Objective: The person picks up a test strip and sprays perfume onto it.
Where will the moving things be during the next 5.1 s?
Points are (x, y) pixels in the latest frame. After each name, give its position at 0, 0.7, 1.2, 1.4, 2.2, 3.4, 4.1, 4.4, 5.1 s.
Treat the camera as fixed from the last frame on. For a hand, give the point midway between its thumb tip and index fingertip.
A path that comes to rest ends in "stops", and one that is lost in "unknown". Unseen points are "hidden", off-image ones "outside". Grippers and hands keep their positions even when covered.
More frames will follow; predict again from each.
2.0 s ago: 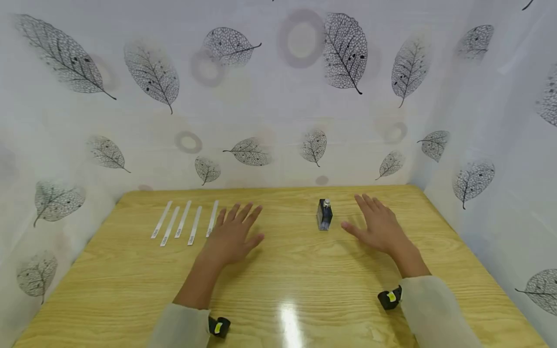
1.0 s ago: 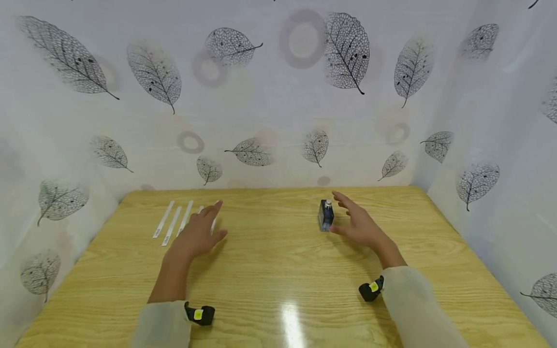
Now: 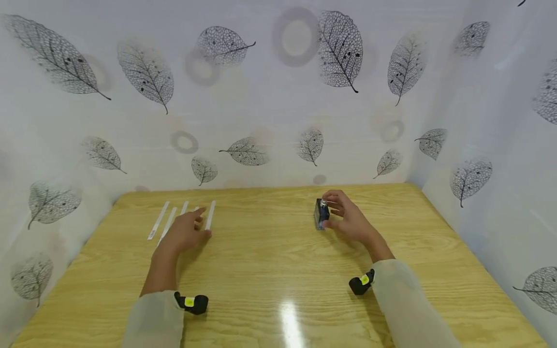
dark perfume spray bottle: (322, 214) (320, 214) (320, 212) (319, 212) (317, 204) (315, 198) (315, 202) stops
white paper test strip: (210, 217) (210, 217) (210, 216) (210, 216) (211, 215) (214, 214) (216, 214) (218, 213) (240, 202)
left hand: (208, 221) (210, 220) (208, 221) (208, 222) (209, 224) (210, 223) (210, 224) (211, 225) (232, 215)
right hand: (323, 210) (321, 211) (318, 208) (317, 207) (313, 198) (313, 190) (305, 193) (304, 196) (309, 200)

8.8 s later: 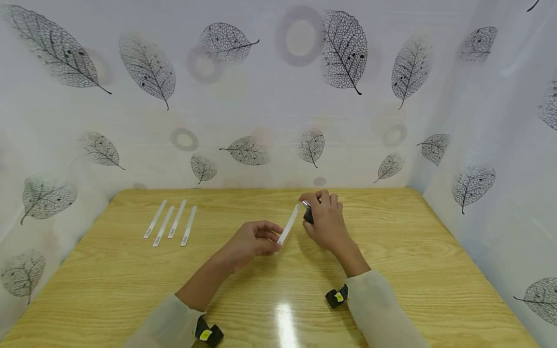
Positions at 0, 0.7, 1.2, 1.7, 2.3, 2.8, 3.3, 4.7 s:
dark perfume spray bottle: (309, 215) (310, 213) (309, 215) (309, 215) (308, 215) (309, 215) (309, 215) (318, 207)
white paper test strip: (288, 224) (288, 225) (288, 225) (288, 224) (288, 225) (288, 225) (288, 225) (291, 208)
left hand: (281, 240) (281, 240) (281, 241) (281, 240) (281, 241) (282, 241) (281, 240) (289, 219)

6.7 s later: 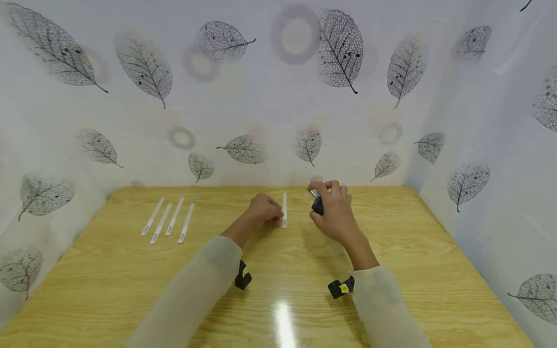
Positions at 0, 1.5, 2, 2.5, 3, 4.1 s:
left hand: (281, 214) (232, 210) (212, 214) (189, 223) (182, 229) (186, 225)

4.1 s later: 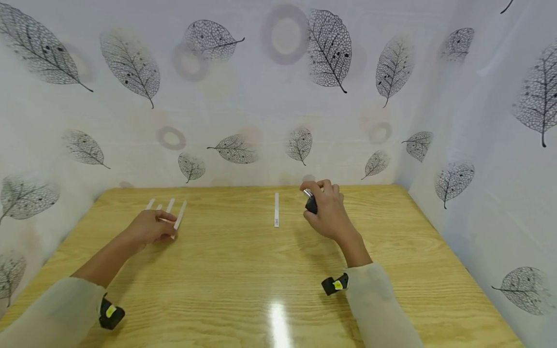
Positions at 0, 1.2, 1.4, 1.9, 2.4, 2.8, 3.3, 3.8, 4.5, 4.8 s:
dark perfume spray bottle: hidden (311, 203) (312, 204) (311, 204) (311, 204) (310, 204) (310, 204) (309, 204) (304, 207) (299, 209)
white paper test strip: (179, 218) (211, 207) (219, 207) (231, 209) (243, 210) (252, 212) (260, 215) (263, 219) (267, 223) (269, 223)
left hand: (176, 227) (205, 213) (211, 214) (225, 214) (241, 216) (252, 220) (260, 224) (266, 229) (269, 231) (271, 233)

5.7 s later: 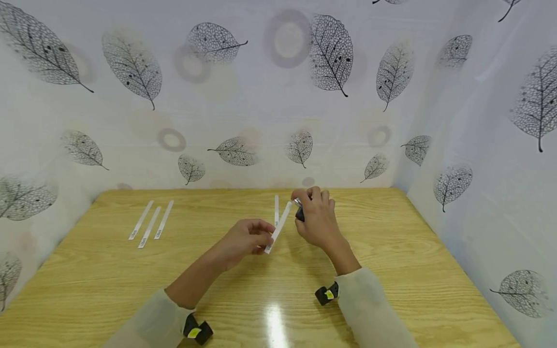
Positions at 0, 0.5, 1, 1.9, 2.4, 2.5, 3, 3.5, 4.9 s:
white paper test strip: (278, 227) (279, 227) (279, 228) (278, 229) (277, 227) (277, 226) (272, 222) (263, 217) (261, 207)
left hand: (273, 237) (274, 237) (274, 237) (273, 237) (272, 236) (271, 236) (267, 231) (260, 224) (260, 214)

